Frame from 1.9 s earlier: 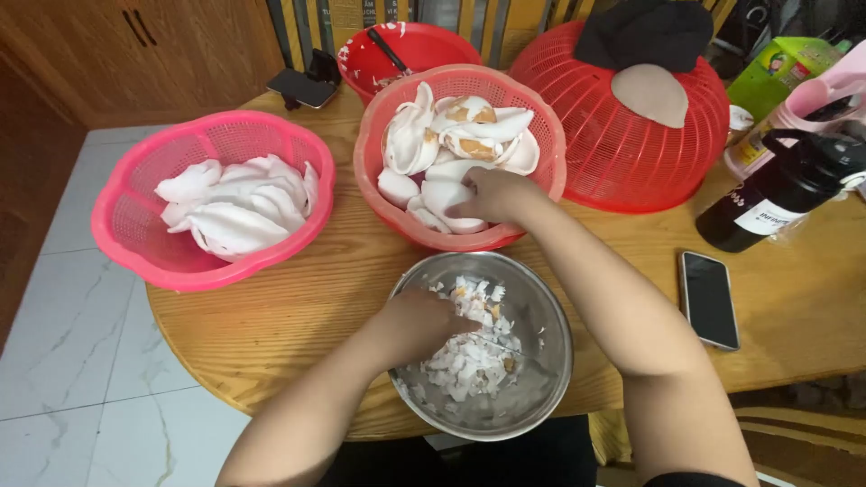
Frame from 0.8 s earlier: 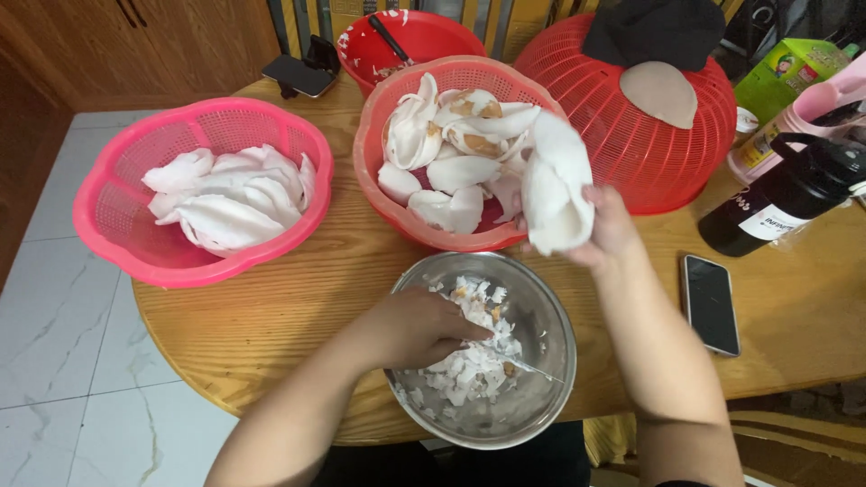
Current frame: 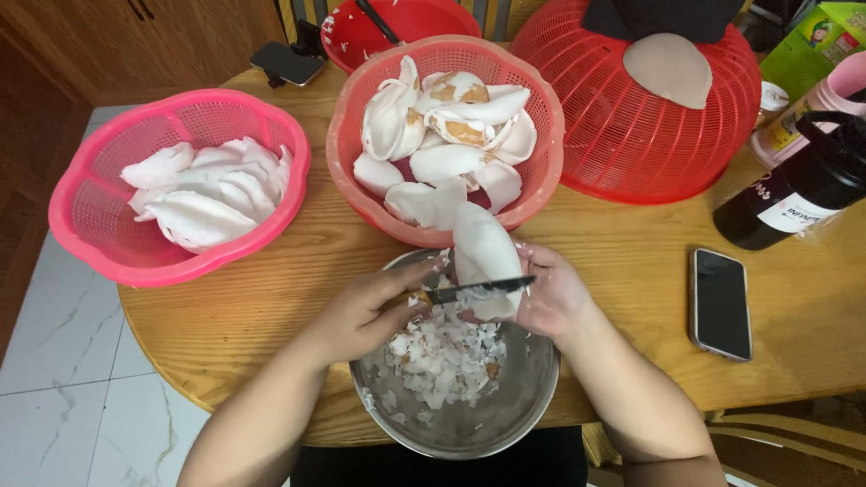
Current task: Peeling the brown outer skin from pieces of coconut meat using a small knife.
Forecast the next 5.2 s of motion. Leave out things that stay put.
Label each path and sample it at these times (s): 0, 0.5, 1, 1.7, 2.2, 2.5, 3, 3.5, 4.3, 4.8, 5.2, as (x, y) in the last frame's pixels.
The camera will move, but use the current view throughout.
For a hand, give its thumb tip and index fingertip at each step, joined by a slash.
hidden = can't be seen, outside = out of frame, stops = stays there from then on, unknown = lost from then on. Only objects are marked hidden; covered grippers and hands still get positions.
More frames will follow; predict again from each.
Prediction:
large white coconut meat piece: (487, 258) (497, 280) (500, 284) (491, 291) (492, 288) (490, 290) (485, 295) stops
small knife with yellow handle: (461, 291) (455, 278) (462, 258) (463, 259) (464, 258) (464, 258) (468, 261) (468, 265) (471, 271) (466, 263) (471, 268)
left hand: (424, 303)/(443, 255) (418, 295)/(432, 254) (421, 279)/(440, 248) (432, 283)/(448, 251) (433, 281)/(449, 249) (436, 279)/(452, 248) (432, 287)/(448, 259) (433, 289)/(449, 261) (436, 291)/(455, 265) (436, 283)/(453, 254) (433, 290)/(452, 265)
right hand: (509, 247)/(477, 243) (518, 264)/(477, 254) (510, 262)/(476, 252) (503, 272)/(470, 261) (499, 264)/(469, 257) (496, 264)/(466, 258) (484, 269)/(458, 267) (485, 272)/(463, 270) (483, 274)/(470, 269) (480, 267)/(462, 266) (487, 264)/(471, 263)

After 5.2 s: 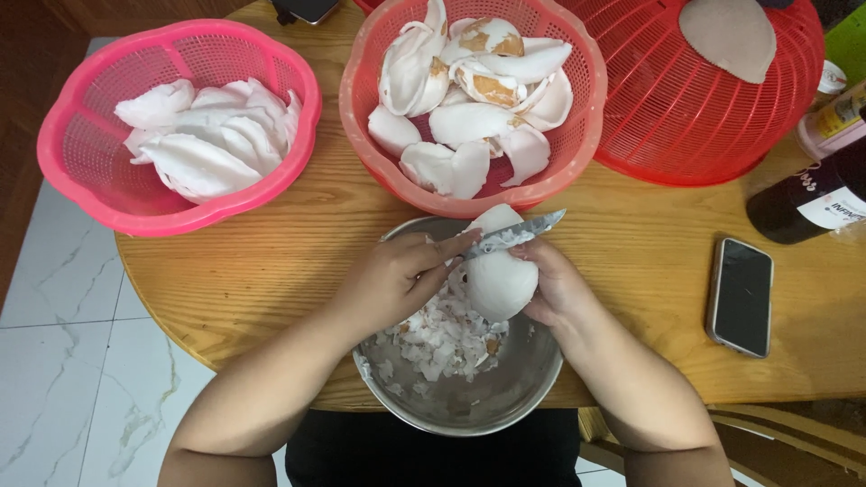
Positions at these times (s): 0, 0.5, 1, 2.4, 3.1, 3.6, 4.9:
large white coconut meat piece: (501, 266) (504, 264) (508, 258) (503, 263) (505, 261) (508, 251) (513, 248)
small knife with yellow handle: (494, 239) (495, 245) (496, 248) (498, 244) (502, 253) (504, 259) (507, 259)
left hand: (451, 261)/(474, 235) (452, 262)/(477, 237) (455, 265)/(476, 239) (453, 264)/(474, 242) (454, 266)/(480, 245) (456, 276)/(481, 258) (457, 277)/(484, 257)
right hand: (509, 236)/(490, 233) (517, 235)/(492, 230) (523, 221)/(492, 217) (515, 235)/(490, 230) (514, 225)/(490, 228) (522, 232)/(492, 224) (532, 229)/(494, 215)

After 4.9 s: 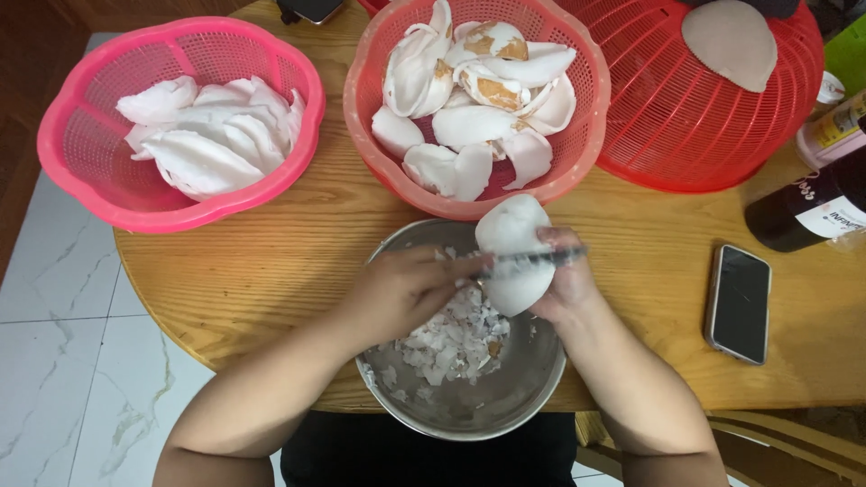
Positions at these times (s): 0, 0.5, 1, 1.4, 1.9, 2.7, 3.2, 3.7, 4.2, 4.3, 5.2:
small knife with yellow handle: (510, 262) (506, 253) (508, 257) (506, 259) (508, 261) (499, 241) (499, 242) (514, 287) (507, 261) (507, 261) (503, 253)
left hand: (460, 280)/(487, 261) (454, 271)/(478, 259) (455, 275)/(485, 254) (455, 275)/(487, 254) (458, 278)/(487, 256) (451, 266)/(474, 242) (449, 266)/(476, 240) (459, 289)/(492, 277) (456, 275)/(485, 259) (455, 274)/(486, 257) (454, 269)/(481, 250)
right hand: (535, 234)/(496, 219) (533, 226)/(496, 221) (530, 226)/(495, 223) (533, 226)/(499, 221) (542, 226)/(507, 218) (553, 224)/(514, 213) (542, 232)/(503, 224) (539, 239)/(501, 221) (530, 229)/(499, 218) (531, 229)/(500, 218) (554, 218)/(513, 210)

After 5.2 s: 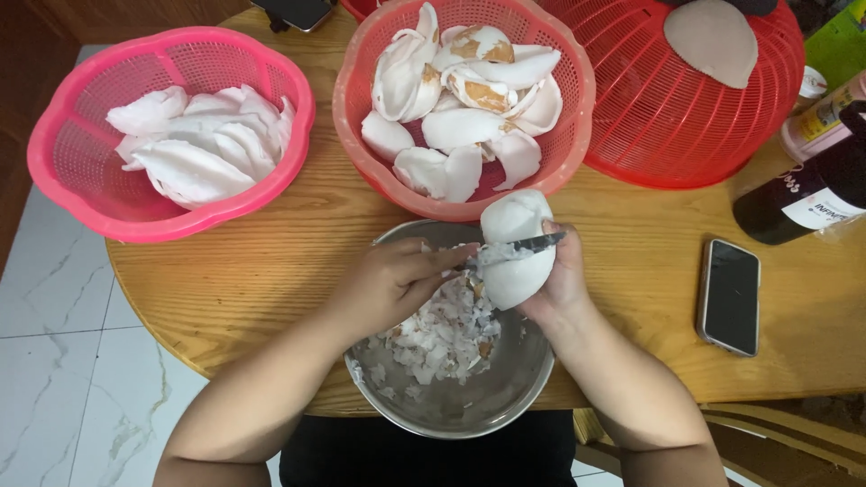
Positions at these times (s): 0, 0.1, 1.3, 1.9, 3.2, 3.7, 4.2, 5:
small knife with yellow handle: (492, 253) (495, 256) (499, 269) (494, 254) (505, 295) (503, 267) stops
left hand: (444, 269)/(471, 250) (449, 273)/(473, 255) (451, 281)/(476, 264) (441, 270)/(470, 253) (449, 295)/(484, 286) (446, 276)/(475, 265) (453, 279)/(479, 271) (447, 276)/(478, 266)

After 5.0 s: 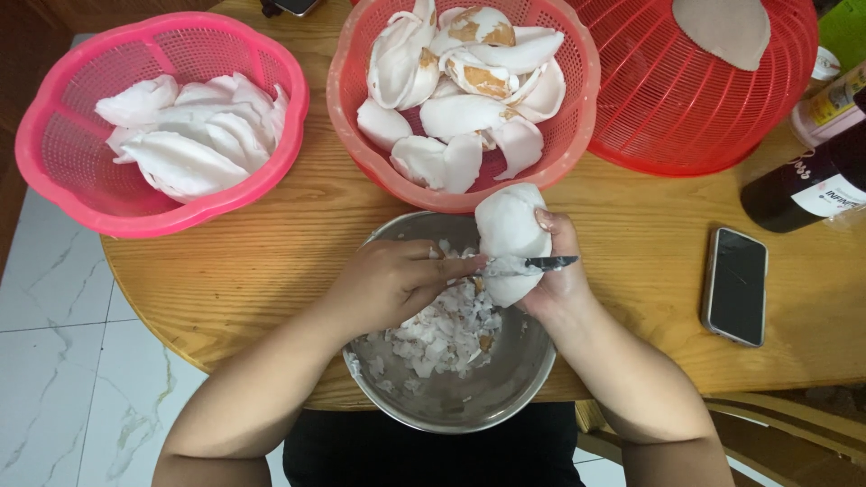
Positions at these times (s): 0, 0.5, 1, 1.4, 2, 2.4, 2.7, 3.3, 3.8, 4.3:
small knife with yellow handle: (503, 266) (504, 271) (502, 252) (508, 272) (511, 306) (497, 249) (497, 255) (502, 260) (504, 271) (506, 285)
left hand: (446, 270)/(478, 260) (444, 274)/(479, 266) (443, 266)/(473, 251) (446, 274)/(477, 266) (456, 293)/(487, 291) (439, 264)/(470, 249) (443, 264)/(472, 254) (442, 267)/(472, 259) (446, 271)/(473, 268) (452, 280)/(481, 278)
right hand: (532, 212)/(502, 212) (546, 208)/(513, 205) (548, 209)/(510, 204) (548, 214)/(507, 211) (557, 200)/(509, 198) (539, 199)/(504, 195) stops

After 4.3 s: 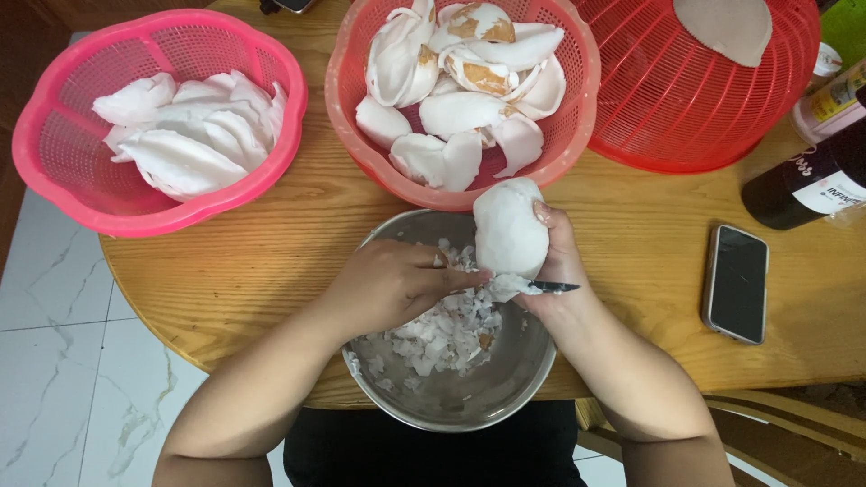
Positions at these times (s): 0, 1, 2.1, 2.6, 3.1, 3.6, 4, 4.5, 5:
large white coconut meat piece: (510, 231) (521, 230) stops
small knife with yellow handle: (506, 284) (358, 287) (367, 315) (303, 332) (277, 317) (347, 367) (335, 379) (371, 304) (401, 262)
left hand: (452, 280)/(481, 278) (301, 296)/(320, 291) (330, 333)/(327, 248) (267, 355)/(265, 267) (236, 357)/(244, 334) (283, 411)/(313, 380) (274, 386)/(296, 388) (322, 328)/(337, 314) (390, 285)/(418, 252)
right hand: (537, 198)/(498, 196) (557, 199)/(519, 182) stops

